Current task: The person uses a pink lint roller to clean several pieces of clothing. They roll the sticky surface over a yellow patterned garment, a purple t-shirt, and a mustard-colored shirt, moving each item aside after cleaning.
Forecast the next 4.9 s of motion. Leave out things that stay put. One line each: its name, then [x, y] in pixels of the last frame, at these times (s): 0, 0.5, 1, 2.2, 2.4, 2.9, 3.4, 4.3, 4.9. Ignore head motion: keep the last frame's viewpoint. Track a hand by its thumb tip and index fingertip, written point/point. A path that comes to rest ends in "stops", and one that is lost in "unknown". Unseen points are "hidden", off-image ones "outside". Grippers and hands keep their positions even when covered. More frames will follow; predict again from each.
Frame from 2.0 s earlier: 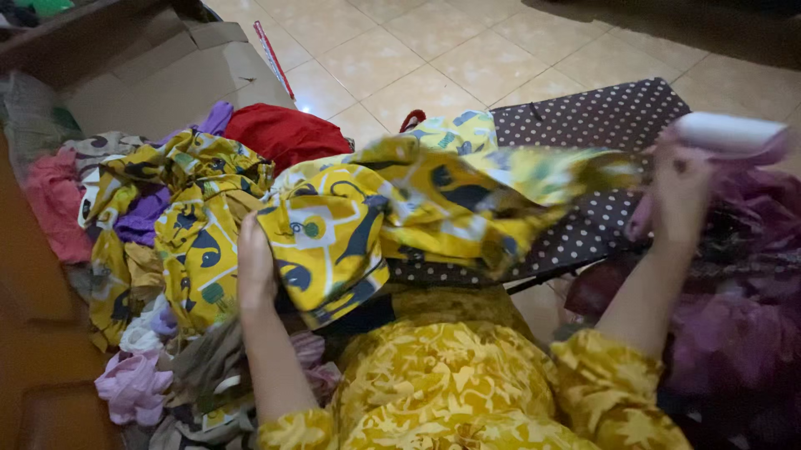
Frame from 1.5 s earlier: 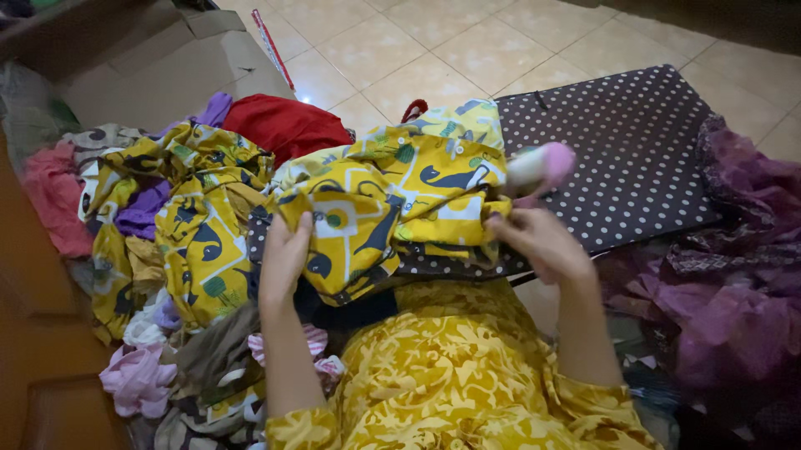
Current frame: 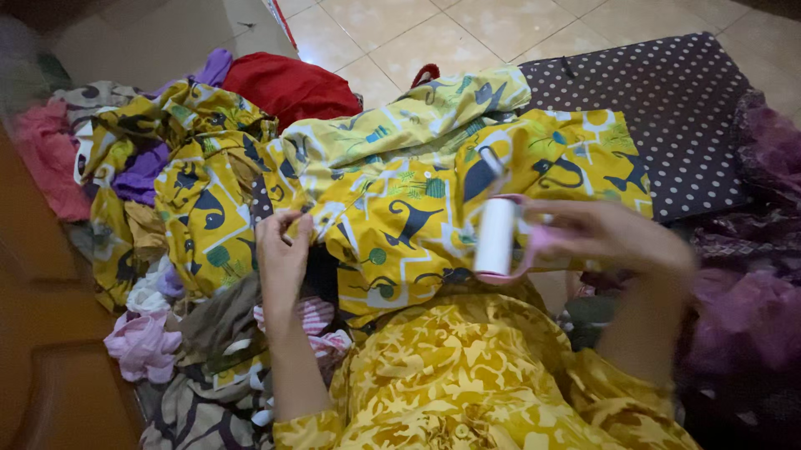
pink lint roller: [513, 241] [427, 220] [450, 187] [543, 209] [563, 221] [523, 194] [486, 166] [483, 161] [535, 188]
yellow cat-print shirt: [444, 200] [453, 193] [462, 209] [451, 198] [448, 197] [448, 195] [448, 205] [447, 204] [445, 198]
left hand: [306, 219]/[294, 216] [275, 225]/[274, 223] [323, 228]/[304, 216] [427, 184]/[425, 175] [414, 172]/[414, 168] [421, 180]/[418, 174] [405, 168]/[402, 166] [381, 164]/[381, 167] [386, 220]/[371, 198]
right hand: [542, 249]/[525, 209] [449, 231]/[428, 203] [471, 196]/[463, 175] [563, 228]/[556, 199] [587, 237]/[578, 215] [533, 212]/[527, 188] [497, 183]/[496, 161] [492, 178]/[487, 157] [569, 209]/[576, 182]

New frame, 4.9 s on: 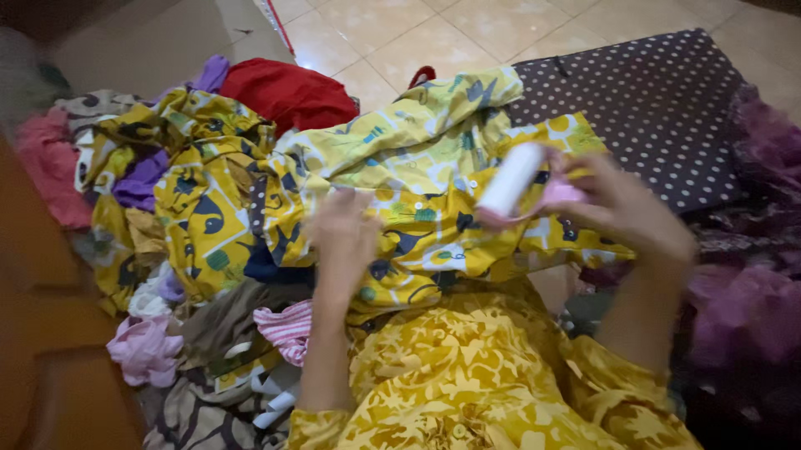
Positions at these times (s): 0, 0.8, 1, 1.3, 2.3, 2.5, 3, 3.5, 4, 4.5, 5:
pink lint roller: [526, 189] [581, 143] [613, 137] [628, 130] [628, 130] [628, 130] [628, 130] [613, 135] [629, 135] [369, 157] [525, 220]
yellow cat-print shirt: [438, 200] [435, 201] [441, 201] [437, 203] [444, 200] [444, 203] [444, 191] [460, 195] [454, 195] [452, 208] [439, 193]
left hand: [380, 224]/[365, 203] [295, 196]/[245, 180] [293, 171]/[249, 144] [315, 225]/[331, 216] [279, 235]/[290, 235] [296, 241]/[281, 207] [273, 246]/[280, 224] [289, 273]/[314, 259] [301, 264]/[309, 255] [290, 264]/[296, 262] [290, 268]/[298, 265]
right hand: [562, 208]/[568, 180] [597, 165]/[599, 144] [606, 152]/[627, 131] [516, 131]/[527, 84] [556, 141]/[555, 117] [538, 134]/[523, 117] [563, 79]/[569, 75] [618, 163]/[631, 142] [659, 182]/[683, 142] [396, 169]/[391, 149] [575, 225]/[570, 209]

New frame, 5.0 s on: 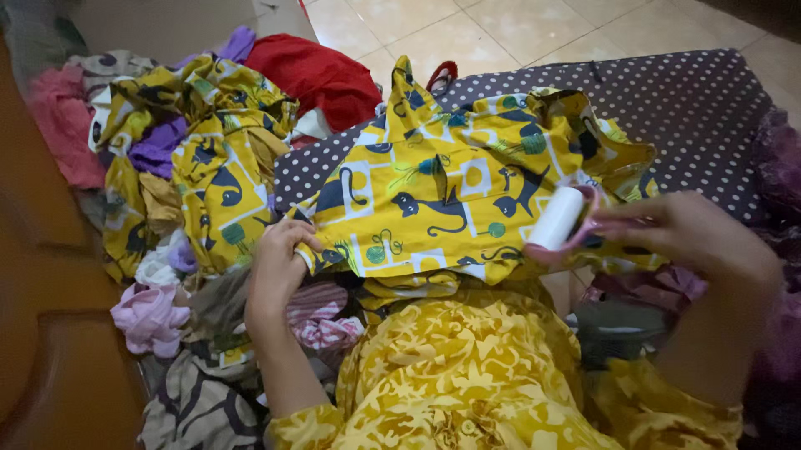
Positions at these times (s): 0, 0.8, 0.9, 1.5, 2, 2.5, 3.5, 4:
pink lint roller: [569, 225] [559, 213] [525, 198] [504, 195] [475, 153] [590, 206] [596, 200] [524, 144]
yellow cat-print shirt: [466, 190] [469, 191] [465, 190] [454, 207] [515, 210] [501, 205] [479, 205] [473, 199]
left hand: [308, 250]/[317, 247] [307, 249]/[313, 246] [305, 252]/[311, 247] [282, 259]/[298, 257] [407, 228]/[393, 191] [383, 216]/[392, 201] [331, 198]/[340, 165] [424, 214]/[417, 197]
right hand: [603, 236]/[597, 219] [583, 222]/[576, 203] [554, 206]/[543, 190] [533, 199]/[521, 190] [495, 174]/[488, 160] [622, 215]/[607, 206] [624, 212]/[615, 190] [547, 166]/[545, 145]

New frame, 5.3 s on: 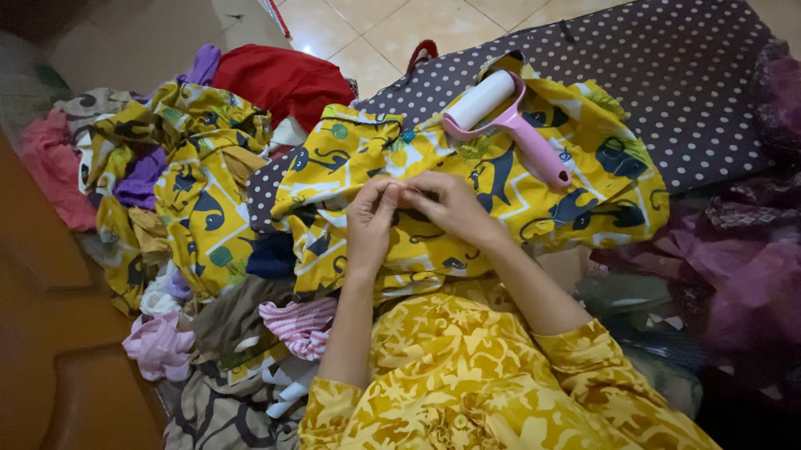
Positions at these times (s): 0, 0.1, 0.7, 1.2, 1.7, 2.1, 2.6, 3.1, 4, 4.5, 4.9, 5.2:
pink lint roller: [501, 119] [501, 119] [501, 119] [501, 119] [501, 119] [501, 119] [501, 119] [501, 119] [581, 196] [467, 144] [504, 155] [453, 125]
yellow cat-print shirt: [482, 181] [480, 181] [485, 183] [482, 184] [478, 182] [480, 181] [479, 183] [456, 189] [452, 189] [454, 197] [449, 197] [458, 195]
left hand: [395, 186]/[401, 187] [400, 183]/[402, 176] [409, 187]/[397, 162] [411, 186]/[398, 169] [407, 186]/[395, 172] [408, 189]/[391, 172] [413, 196]/[409, 186] [412, 195]/[406, 189] [397, 184]/[393, 180] [388, 183]/[384, 183] [385, 187]/[382, 186] [366, 193]/[362, 193]
right hand: [404, 197]/[397, 187] [413, 187]/[406, 187] [422, 183]/[416, 170] [420, 184]/[418, 176] [413, 207]/[415, 206] [414, 186]/[410, 175] [423, 195]/[418, 188] [435, 188]/[439, 184] [637, 225]/[623, 197] [491, 166]/[480, 140] [526, 177]/[523, 155] [470, 147]/[463, 122]

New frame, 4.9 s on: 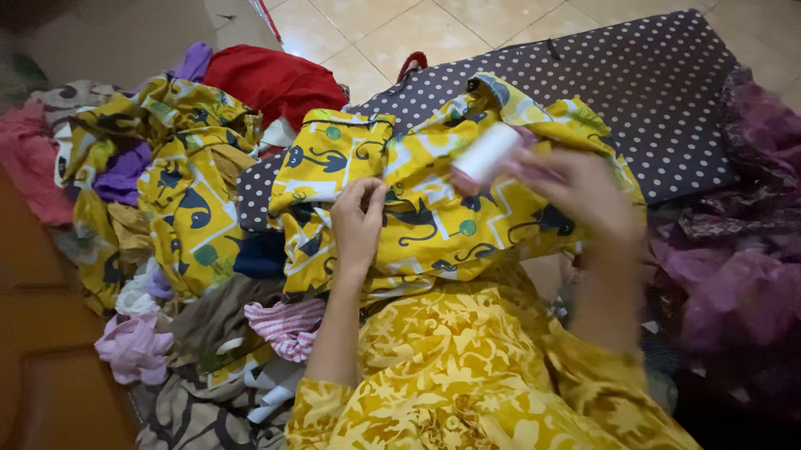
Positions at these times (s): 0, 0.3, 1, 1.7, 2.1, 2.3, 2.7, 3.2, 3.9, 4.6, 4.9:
pink lint roller: [498, 159] [450, 127] [445, 108] [479, 152] [466, 139] [493, 195] [318, 144] [535, 206] [476, 186] [426, 170] [606, 166]
yellow cat-print shirt: [444, 198] [453, 196] [451, 196] [451, 199] [441, 201] [432, 194] [460, 188] [449, 194] [449, 196] [456, 202] [453, 191]
left hand: [381, 186]/[378, 185] [362, 191]/[358, 191] [330, 203]/[329, 202] [298, 214]/[272, 201] [294, 220]/[264, 209] [295, 223]/[273, 211] [303, 235]/[291, 223] [293, 233]/[294, 227] [322, 254]/[319, 235] [338, 260]/[339, 251] [323, 245]/[331, 233]
right hand: [520, 180]/[518, 159] [466, 149]/[461, 125] [460, 137]/[459, 110] [506, 173]/[500, 149] [499, 163]/[497, 137] [526, 207]/[515, 185] [341, 163]/[328, 143] [569, 213]/[554, 197] [511, 200]/[494, 179] [459, 191]/[449, 170] [643, 195]/[645, 154]

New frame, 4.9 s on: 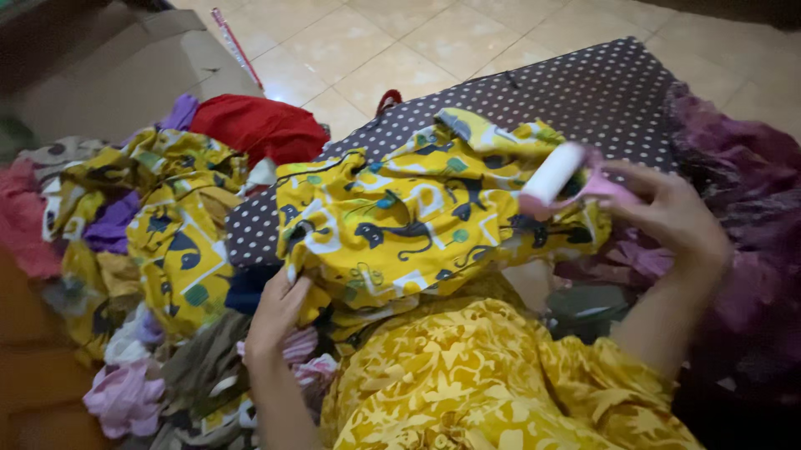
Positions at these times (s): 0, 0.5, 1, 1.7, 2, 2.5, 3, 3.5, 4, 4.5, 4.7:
pink lint roller: [569, 181] [521, 141] outside [761, 116] [468, 145] [429, 165] [422, 169] [417, 174] [462, 156] [513, 156] [514, 146]
yellow cat-print shirt: [432, 212] [441, 209] [797, 177] [778, 185] [581, 233] stops
yellow cat-print pants: [160, 222] [160, 222] [160, 222] [160, 222] [160, 222] [160, 222] [169, 224] [169, 226] [278, 151] [307, 204] [312, 212]
left hand: [308, 274]/[315, 262] [349, 272]/[363, 262] [648, 216]/[659, 206] [545, 239]/[536, 197] [437, 223]/[415, 192] [233, 254]/[217, 254] [160, 249]/[144, 254] [145, 265]/[151, 265] [417, 139]/[414, 112] [368, 184]/[375, 157] [376, 181]/[382, 146]
right hand: [605, 206]/[603, 168] [508, 199]/[526, 163] outside [720, 191]/[758, 162] [487, 187]/[493, 160] [446, 191]/[450, 174] [440, 196]/[442, 176] [435, 200]/[438, 180] [476, 180]/[464, 175] [512, 171]/[499, 168] [513, 171]/[508, 167]

